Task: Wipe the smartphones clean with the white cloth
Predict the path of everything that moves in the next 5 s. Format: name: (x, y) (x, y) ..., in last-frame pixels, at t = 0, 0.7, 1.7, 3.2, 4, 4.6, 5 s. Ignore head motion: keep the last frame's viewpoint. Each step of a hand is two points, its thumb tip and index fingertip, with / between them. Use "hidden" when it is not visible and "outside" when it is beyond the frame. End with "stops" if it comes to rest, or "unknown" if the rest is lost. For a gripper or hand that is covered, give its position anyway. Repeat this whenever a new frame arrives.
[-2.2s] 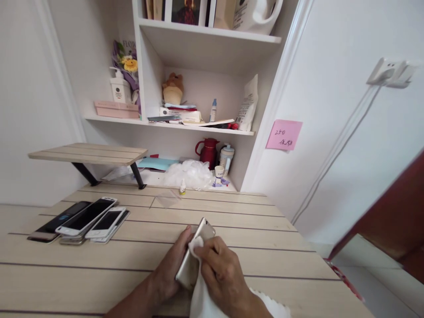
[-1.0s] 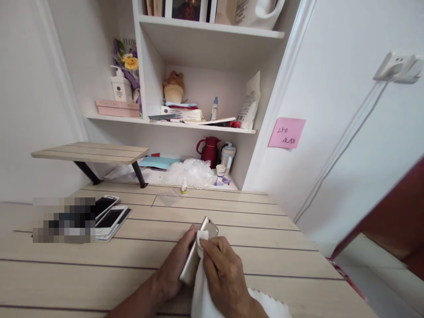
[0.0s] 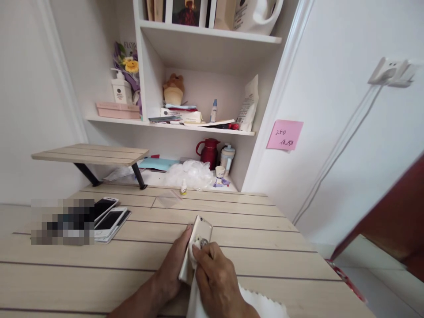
gold smartphone with ring holder: (195, 247) (192, 246) (190, 240) (191, 241) (189, 243) (189, 240) (191, 245)
white cloth: (197, 300) (209, 300) (244, 302) (244, 303) (204, 303) (201, 306) (211, 302)
left hand: (195, 230)/(205, 239) (194, 226)/(203, 233) (188, 224)/(202, 235) (190, 225)/(201, 236) (191, 225)/(201, 235) (189, 224)/(201, 232) (194, 227)/(207, 234)
right hand: (202, 264)/(190, 251) (211, 253)/(201, 248) (193, 275)/(182, 263) (188, 273)/(178, 269) (199, 258)/(191, 256) (195, 270)/(184, 263) (209, 254)/(197, 251)

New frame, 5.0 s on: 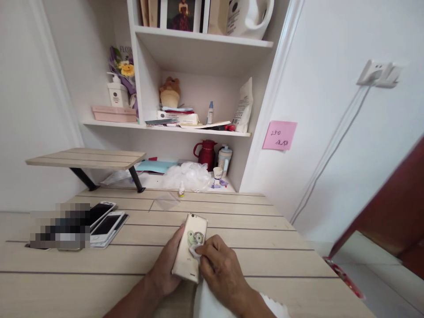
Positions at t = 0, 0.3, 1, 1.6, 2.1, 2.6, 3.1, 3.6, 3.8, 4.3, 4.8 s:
white cloth: (211, 304) (212, 301) (206, 300) (210, 298) (203, 302) (204, 302) (244, 302) (198, 302) (246, 301) (247, 303) (197, 303)
right hand: (208, 256)/(196, 253) (212, 250)/(202, 248) (208, 255)/(204, 255) (212, 249)/(210, 252) (203, 260)/(200, 262) (203, 257)/(197, 260) (193, 266)/(186, 271) (199, 261)/(191, 262) (195, 268)/(188, 273) (194, 272)/(188, 277) (198, 259)/(190, 261)

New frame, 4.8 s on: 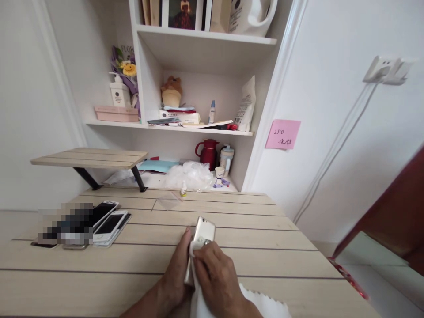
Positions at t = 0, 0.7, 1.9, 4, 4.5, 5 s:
gold smartphone with ring holder: (199, 244) (193, 244) (199, 255) (202, 266) (200, 253) (202, 268)
white cloth: (201, 303) (206, 301) (224, 295) (224, 288) (223, 290) (225, 294)
left hand: (193, 234)/(205, 238) (193, 227)/(204, 237) (201, 234)/(213, 236) (203, 248)/(210, 252) (196, 235)/(212, 237) (206, 240)/(215, 246)
right hand: (201, 259)/(193, 260) (203, 260)/(196, 262) (222, 239)/(214, 240) (222, 237)/(213, 225) (225, 236)/(217, 227) (214, 242)/(206, 232)

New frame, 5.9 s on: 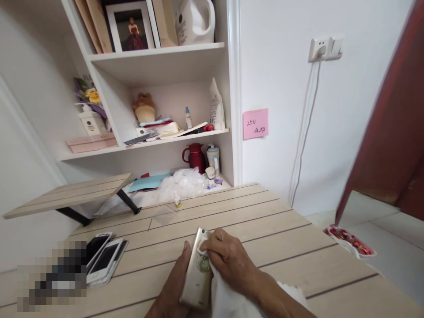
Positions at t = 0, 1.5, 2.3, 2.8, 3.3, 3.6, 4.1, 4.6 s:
gold smartphone with ring holder: (197, 269) hidden (202, 276) (202, 267) (199, 266) (197, 263) (194, 261) (190, 262)
right hand: (212, 249)/(201, 252) (218, 239)/(211, 237) (215, 239)/(207, 233) (222, 232)/(214, 236) (220, 234)/(215, 239) (222, 232)/(216, 233) (220, 239)/(214, 235) (214, 248)/(206, 247)

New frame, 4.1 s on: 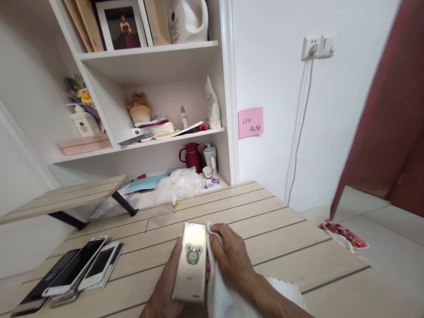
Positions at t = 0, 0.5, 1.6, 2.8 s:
white cloth: (225, 295) (224, 300) (205, 309) (227, 295)
left hand: (186, 242)/(202, 255) (184, 241)/(199, 256) (188, 242)/(208, 244) (186, 244)/(206, 246)
right hand: (216, 239)/(210, 235) (210, 248)/(202, 247) (197, 263)/(189, 262) (208, 235)/(205, 231)

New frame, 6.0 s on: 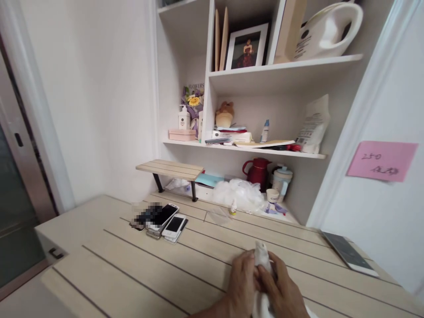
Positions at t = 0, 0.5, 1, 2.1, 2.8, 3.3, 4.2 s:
white cloth: (262, 283) (261, 283) (260, 285) (272, 299) outside outside outside
small white smartphone: (175, 225) (175, 225) (178, 221) (205, 224) (256, 261) (257, 261) (261, 267)
right hand: (263, 267)/(265, 255) (265, 267)/(263, 265) (261, 267)/(258, 263) (274, 262)/(264, 246) (274, 276)/(261, 254) (277, 272)/(267, 252) (281, 274)/(270, 248)

